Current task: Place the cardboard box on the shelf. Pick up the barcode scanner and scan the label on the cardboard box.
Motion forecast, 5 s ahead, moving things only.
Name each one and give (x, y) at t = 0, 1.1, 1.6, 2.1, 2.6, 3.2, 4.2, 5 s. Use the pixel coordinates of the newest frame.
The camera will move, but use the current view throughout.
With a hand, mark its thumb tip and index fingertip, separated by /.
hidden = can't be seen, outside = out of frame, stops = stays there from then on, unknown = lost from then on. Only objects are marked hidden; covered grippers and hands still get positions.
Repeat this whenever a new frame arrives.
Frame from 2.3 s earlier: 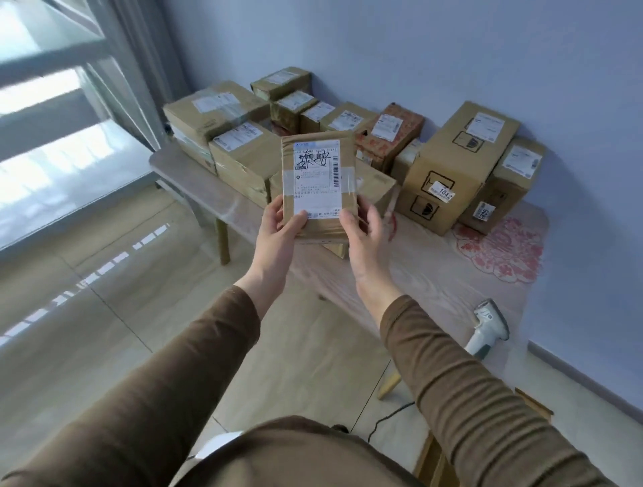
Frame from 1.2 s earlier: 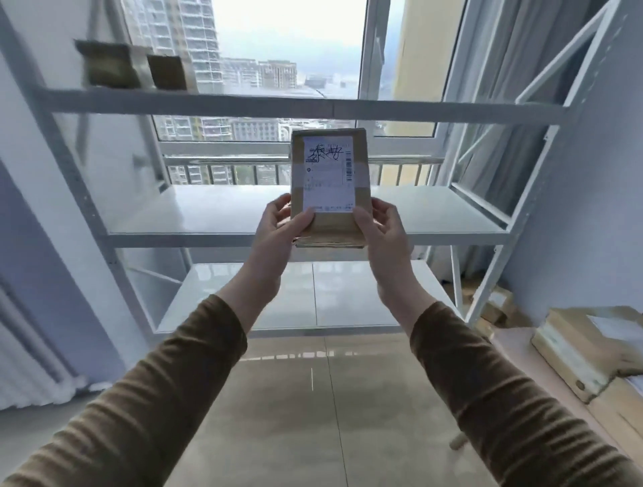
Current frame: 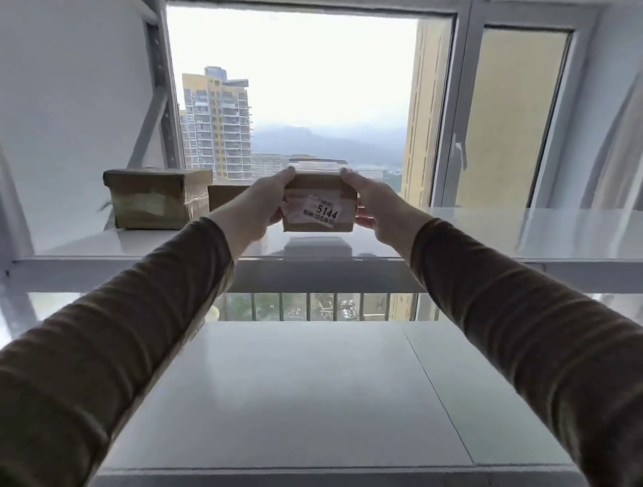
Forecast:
left hand: (297, 169)/(301, 189) (330, 182)/(312, 169) (621, 338)/(599, 303) unknown
right hand: (339, 171)/(338, 192) (370, 182)/(376, 181) outside unknown

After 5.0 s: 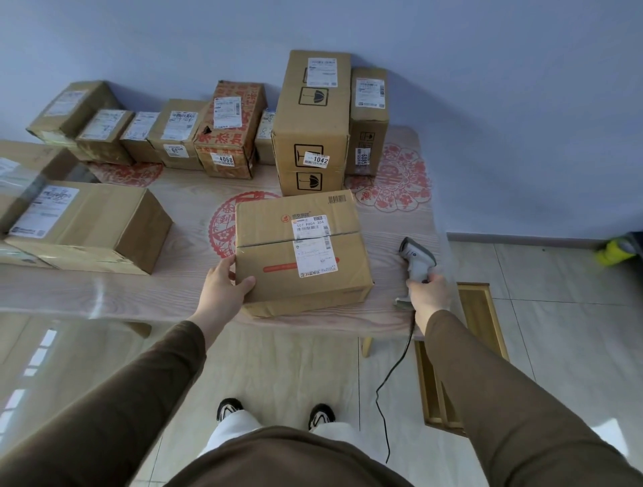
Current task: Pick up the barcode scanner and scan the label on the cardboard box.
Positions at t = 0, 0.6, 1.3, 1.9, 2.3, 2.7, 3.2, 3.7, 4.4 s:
wide cardboard box with red stripe: (302, 252) (302, 253) (298, 252) (298, 253) (302, 251) (302, 251) (302, 251) (289, 252) outside
white and gray barcode scanner: (417, 267) (396, 261) (339, 257) (341, 256) (380, 254) (410, 269) (404, 268) (406, 271) hidden
left hand: (251, 275)/(232, 253) (251, 274)/(233, 254) (251, 275)/(233, 255) (251, 274)/(233, 254) (251, 274)/(233, 254) (251, 275)/(233, 255) (250, 274)/(234, 257) (242, 277)/(231, 267) outside
right hand: (408, 281)/(418, 285) (391, 258)/(399, 262) (341, 243)/(347, 250) (342, 243)/(349, 250) (374, 246)/(383, 246) (406, 266)/(404, 270) (401, 270)/(406, 270) (345, 255)/(346, 248) outside

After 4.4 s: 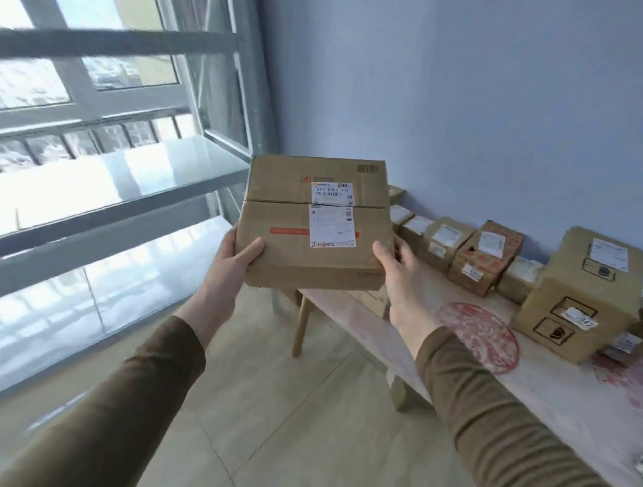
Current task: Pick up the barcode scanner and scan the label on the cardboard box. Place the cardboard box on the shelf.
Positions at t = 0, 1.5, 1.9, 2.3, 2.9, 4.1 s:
wide cardboard box with red stripe: (316, 221) outside outside outside outside hidden
left hand: (263, 237)/(252, 222) outside outside outside outside (334, 250)/(333, 240)
right hand: (375, 243)/(381, 232) outside outside outside (3, 37)/(30, 32) (386, 280)/(395, 281)

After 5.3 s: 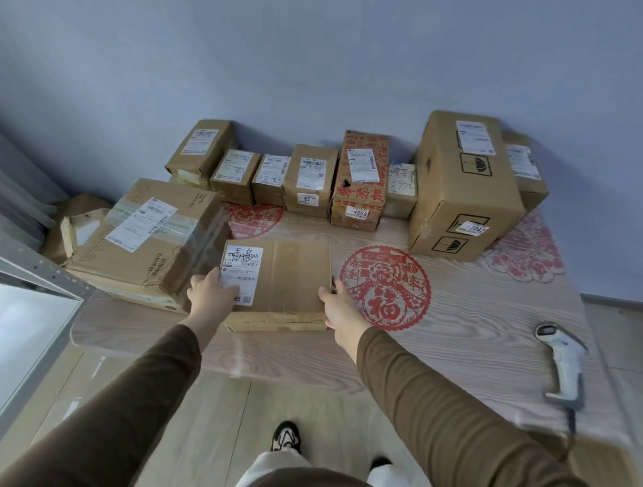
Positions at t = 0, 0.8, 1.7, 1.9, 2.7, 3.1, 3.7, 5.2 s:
plain cardboard box with scribbled label at one end: (276, 283) (453, 329) (454, 328) (451, 330) (455, 330) (456, 330) (454, 329) hidden
white and gray barcode scanner: (565, 362) (565, 362) (577, 345) (531, 358) (491, 346) (506, 345) (556, 343) hidden
left hand: (231, 287)/(222, 276) (422, 346)/(394, 313) (419, 352)/(403, 326) stops
right hand: (324, 289)/(329, 277) (519, 336)/(510, 326) (567, 344)/(563, 339) (522, 359)/(527, 352) (483, 349)/(493, 346) (500, 349)/(506, 340) (555, 344)/(553, 350) unknown

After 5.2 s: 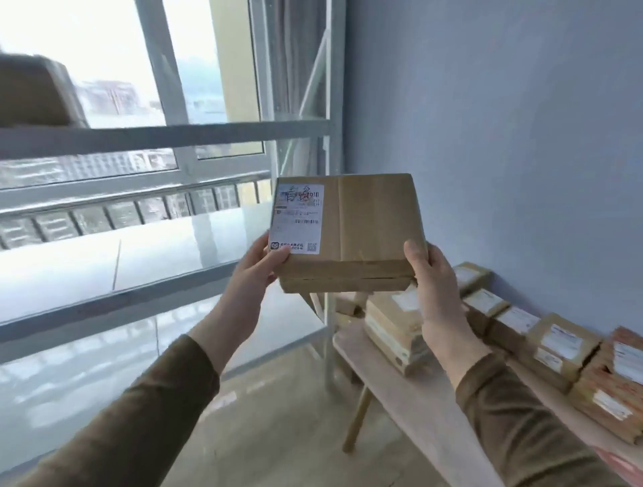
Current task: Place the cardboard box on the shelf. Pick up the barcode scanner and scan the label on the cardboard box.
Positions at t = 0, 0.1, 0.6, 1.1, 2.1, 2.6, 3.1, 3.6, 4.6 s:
plain cardboard box with scribbled label at one end: (347, 231) (287, 192) (126, 69) (142, 67) (120, 81) (120, 81) hidden hidden hidden
cardboard box with white and green tape: (399, 326) (399, 326) (399, 326) (399, 326) (399, 326) (399, 326) (399, 326) (411, 326) outside
left hand: (288, 248)/(290, 228) (227, 212)/(230, 192) (56, 76)/(70, 70) (88, 39)/(100, 51) (144, 67)/(128, 46) (290, 185)/(292, 169) (378, 277)/(375, 267) (397, 302)/(395, 300) outside/(549, 453)
right hand: (407, 239)/(402, 239) (354, 204)/(353, 203) (200, 74)/(211, 87) (182, 47)/(191, 66) (186, 82)/(194, 77) (315, 199)/(320, 191) (415, 301)/(427, 299) (428, 333)/(436, 334) outside

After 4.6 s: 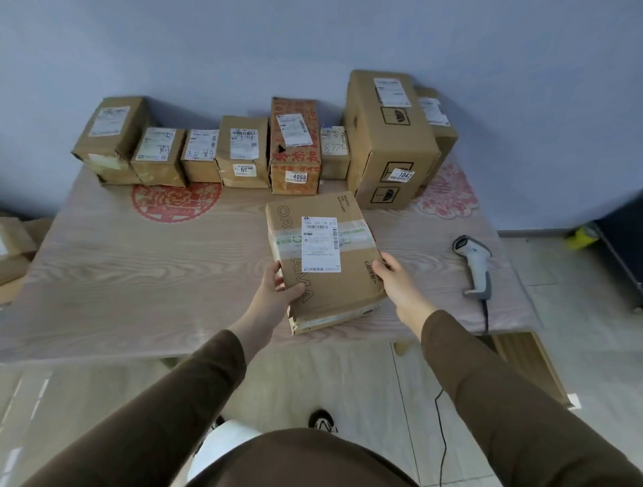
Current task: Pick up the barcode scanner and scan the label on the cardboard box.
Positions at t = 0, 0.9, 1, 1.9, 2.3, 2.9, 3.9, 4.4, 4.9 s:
cardboard box with white and green tape: (323, 260) (321, 259) (321, 258) (320, 260) (320, 260) (319, 259) (324, 259) (280, 239) outside
white and gray barcode scanner: (475, 265) (477, 262) (465, 263) (393, 253) (391, 252) (401, 253) (466, 263) (473, 276) hidden
left hand: (302, 288)/(287, 263) (309, 283)/(282, 257) (308, 284)/(282, 258) (311, 282)/(282, 256) (310, 282)/(280, 257) (310, 283)/(280, 257) (310, 283)/(283, 258) (254, 265)/(238, 248) unknown
right hand: (373, 260)/(373, 251) (465, 282)/(475, 278) (450, 284)/(461, 281) (362, 250)/(371, 244) (362, 248)/(371, 240) (369, 249)/(376, 241) (426, 262)/(431, 256) (341, 226)/(336, 222) outside

